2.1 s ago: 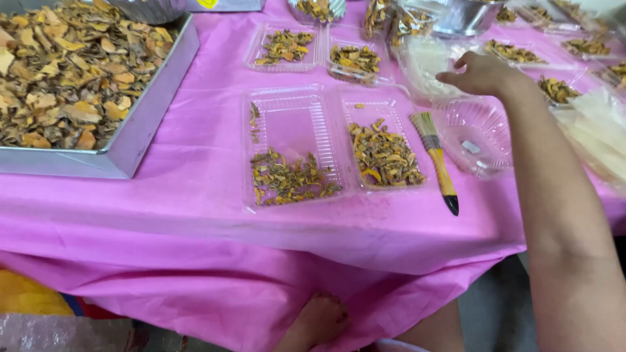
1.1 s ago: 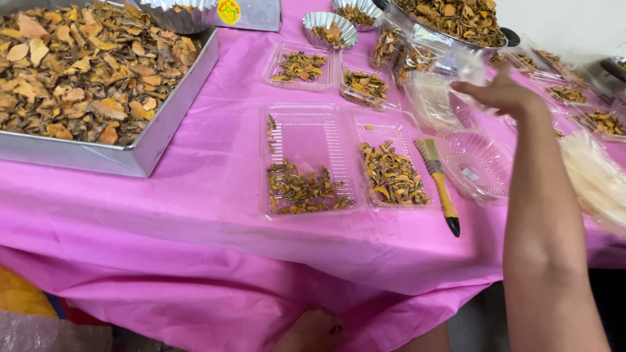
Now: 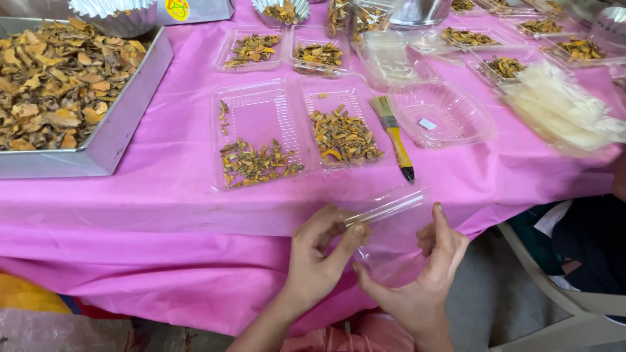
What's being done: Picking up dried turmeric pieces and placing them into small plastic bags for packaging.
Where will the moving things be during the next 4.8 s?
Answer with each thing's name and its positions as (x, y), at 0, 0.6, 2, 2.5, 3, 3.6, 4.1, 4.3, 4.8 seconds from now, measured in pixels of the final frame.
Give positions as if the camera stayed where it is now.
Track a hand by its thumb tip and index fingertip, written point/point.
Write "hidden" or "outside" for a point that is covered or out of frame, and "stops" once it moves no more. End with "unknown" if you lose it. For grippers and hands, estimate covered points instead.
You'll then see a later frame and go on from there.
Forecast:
small clear zip bag: (391, 233) (390, 238) (377, 284) stops
left hand: (361, 228)/(361, 234) (389, 227)/(409, 187) (383, 267)/(405, 231) (384, 266)/(408, 231) (383, 265)/(406, 233) (381, 264)/(406, 236) (382, 263)/(406, 236) (381, 263)/(408, 243) (383, 268)/(408, 238)
right hand: (360, 261)/(440, 207) (360, 266)/(443, 213) (405, 259)/(404, 240) (406, 263)/(405, 244) (406, 263)/(407, 245) (407, 266)/(404, 246) stops

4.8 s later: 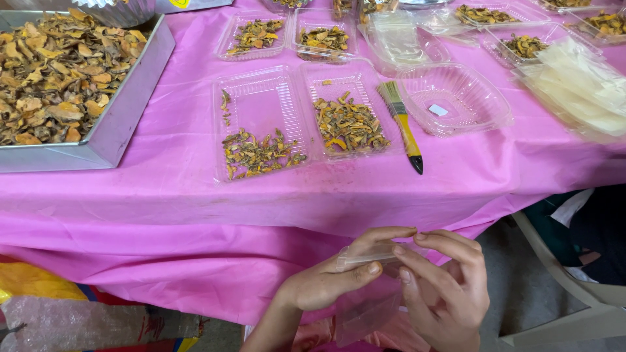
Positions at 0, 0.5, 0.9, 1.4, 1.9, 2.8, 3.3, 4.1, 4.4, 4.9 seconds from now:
small clear zip bag: (371, 288) (372, 290) (372, 294) (376, 294) (376, 284) (368, 295) (366, 300) (366, 303) (367, 296) (371, 290)
left hand: (380, 271)/(408, 237) (382, 272)/(410, 238) (386, 280)/(416, 246) (395, 288)/(422, 270) (390, 282)/(415, 247) (386, 285)/(410, 252) (374, 289)/(407, 254) (367, 291)/(412, 253) (377, 276)/(407, 246) (396, 283)/(413, 244)
right hand: (407, 268)/(401, 250) (407, 269)/(403, 252) (403, 273)/(407, 264) (397, 275)/(399, 262) (400, 267)/(396, 260) (397, 273)/(389, 267) (400, 278)/(399, 273) (405, 275)/(396, 276) (402, 279)/(398, 277) (396, 270)/(389, 270)

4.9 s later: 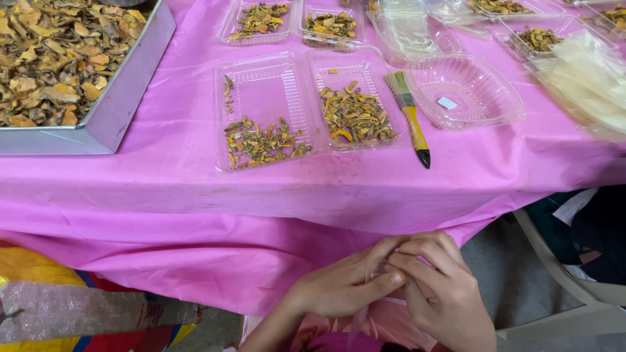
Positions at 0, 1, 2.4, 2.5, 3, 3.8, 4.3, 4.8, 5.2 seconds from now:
small clear zip bag: (377, 284) (378, 275) (385, 236) (384, 239) (394, 260) (389, 242) (406, 241) (400, 242) (402, 276)
left hand: (403, 278)/(420, 239) (397, 284)/(412, 241) (359, 235)/(367, 206) (371, 257)/(373, 212) (373, 295)/(381, 232) (353, 241)/(346, 211) (355, 245)/(348, 224) (347, 238)/(334, 247) (378, 343)/(377, 231)
right hand: (402, 264)/(395, 264) (379, 283)/(381, 281) (410, 257)/(383, 239) (423, 259)/(405, 254) (418, 285)/(409, 262) (415, 280)/(386, 264) (416, 293)/(398, 262) (424, 282)/(398, 261) (396, 287)/(405, 304)

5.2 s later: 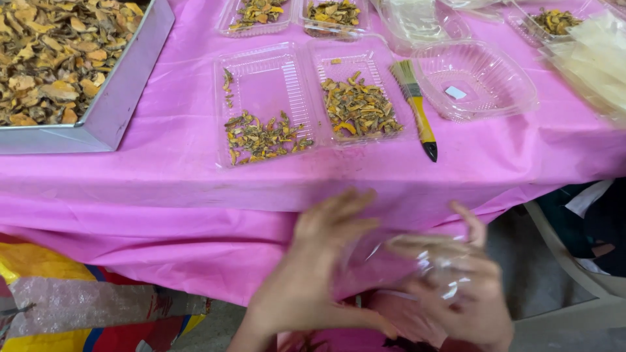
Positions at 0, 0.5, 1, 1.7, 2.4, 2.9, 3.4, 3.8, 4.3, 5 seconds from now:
small clear zip bag: (411, 269) (382, 267) (356, 244) (292, 80) (324, 72) (337, 57) (341, 64) (343, 55) (339, 59) (345, 48)
bunch of dried turmeric pieces: hidden hidden hidden (356, 95) (364, 65) (373, 38) (383, 40) (383, 38) (382, 31) outside
left hand: (386, 337)/(384, 224) (362, 283)/(380, 220) (374, 267)/(367, 207) (319, 105)/(296, 19) (333, 100)/(321, 47) (363, 90)/(343, 36) (373, 90)/(354, 35) (374, 82)/(356, 23) (376, 78)/(360, 22) (384, 66)/(366, 19)
right hand: (404, 280)/(414, 298) (368, 315)/(371, 291) (380, 261)/(381, 254) (360, 112)/(355, 96) (369, 72)/(369, 56) (377, 49)/(368, 31) (392, 53)/(384, 41) (388, 49)/(377, 42) (388, 41)/(377, 39) (365, 18)/(371, 20)

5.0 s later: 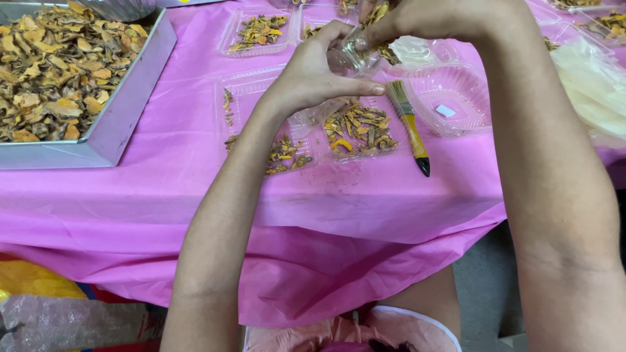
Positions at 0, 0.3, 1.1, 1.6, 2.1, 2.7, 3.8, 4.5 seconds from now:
small clear zip bag: (342, 70) (343, 71) (344, 66) (334, 67) (340, 77) (344, 91) (310, 87) (338, 81)
bunch of dried turmeric pieces: (372, 24) (330, 106) (327, 109) (312, 112) (312, 126) hidden hidden hidden
pinch of dried turmeric pieces: hidden hidden hidden hidden hidden hidden (356, 115) (361, 49)
left hand: (380, 88)/(363, 44) (384, 86)/(368, 43) (388, 84)/(372, 28) (374, 82)/(352, 19) (377, 106)/(362, 23) (380, 120)/(364, 39) (331, 104)/(310, 50) (371, 95)/(348, 38)
right hand: (362, 43)/(367, 45) (352, 45)/(351, 42) unknown

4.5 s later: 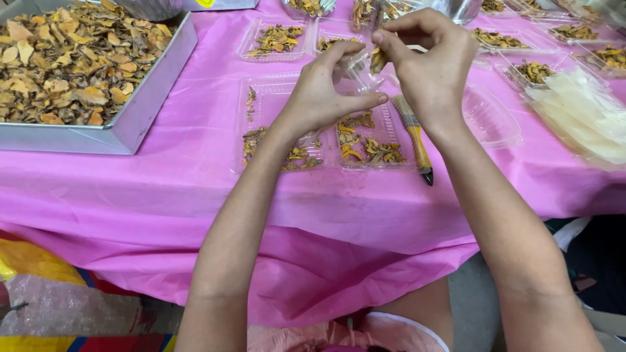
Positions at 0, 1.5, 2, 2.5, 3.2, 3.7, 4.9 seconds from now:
small clear zip bag: (354, 86) (345, 78) (329, 59) (355, 82) (362, 81) (359, 86) (375, 85)
bunch of dried turmeric pieces: hidden (339, 111) (319, 103) (346, 119) (347, 125) (343, 132) (361, 124)
pinch of dried turmeric pieces: (378, 59) (343, 104) (323, 97) (349, 113) (351, 121) (346, 127) (365, 121)
pinch of dried turmeric pieces: hidden (354, 127) (354, 127) (360, 134) (356, 133) (361, 130) (393, 26)
left hand: (383, 100)/(366, 49) (369, 63)/(357, 20) (359, 54)/(322, 5) (389, 75)/(360, 20) (392, 91)/(376, 38) (392, 96)/(374, 42) (409, 94)/(391, 41)

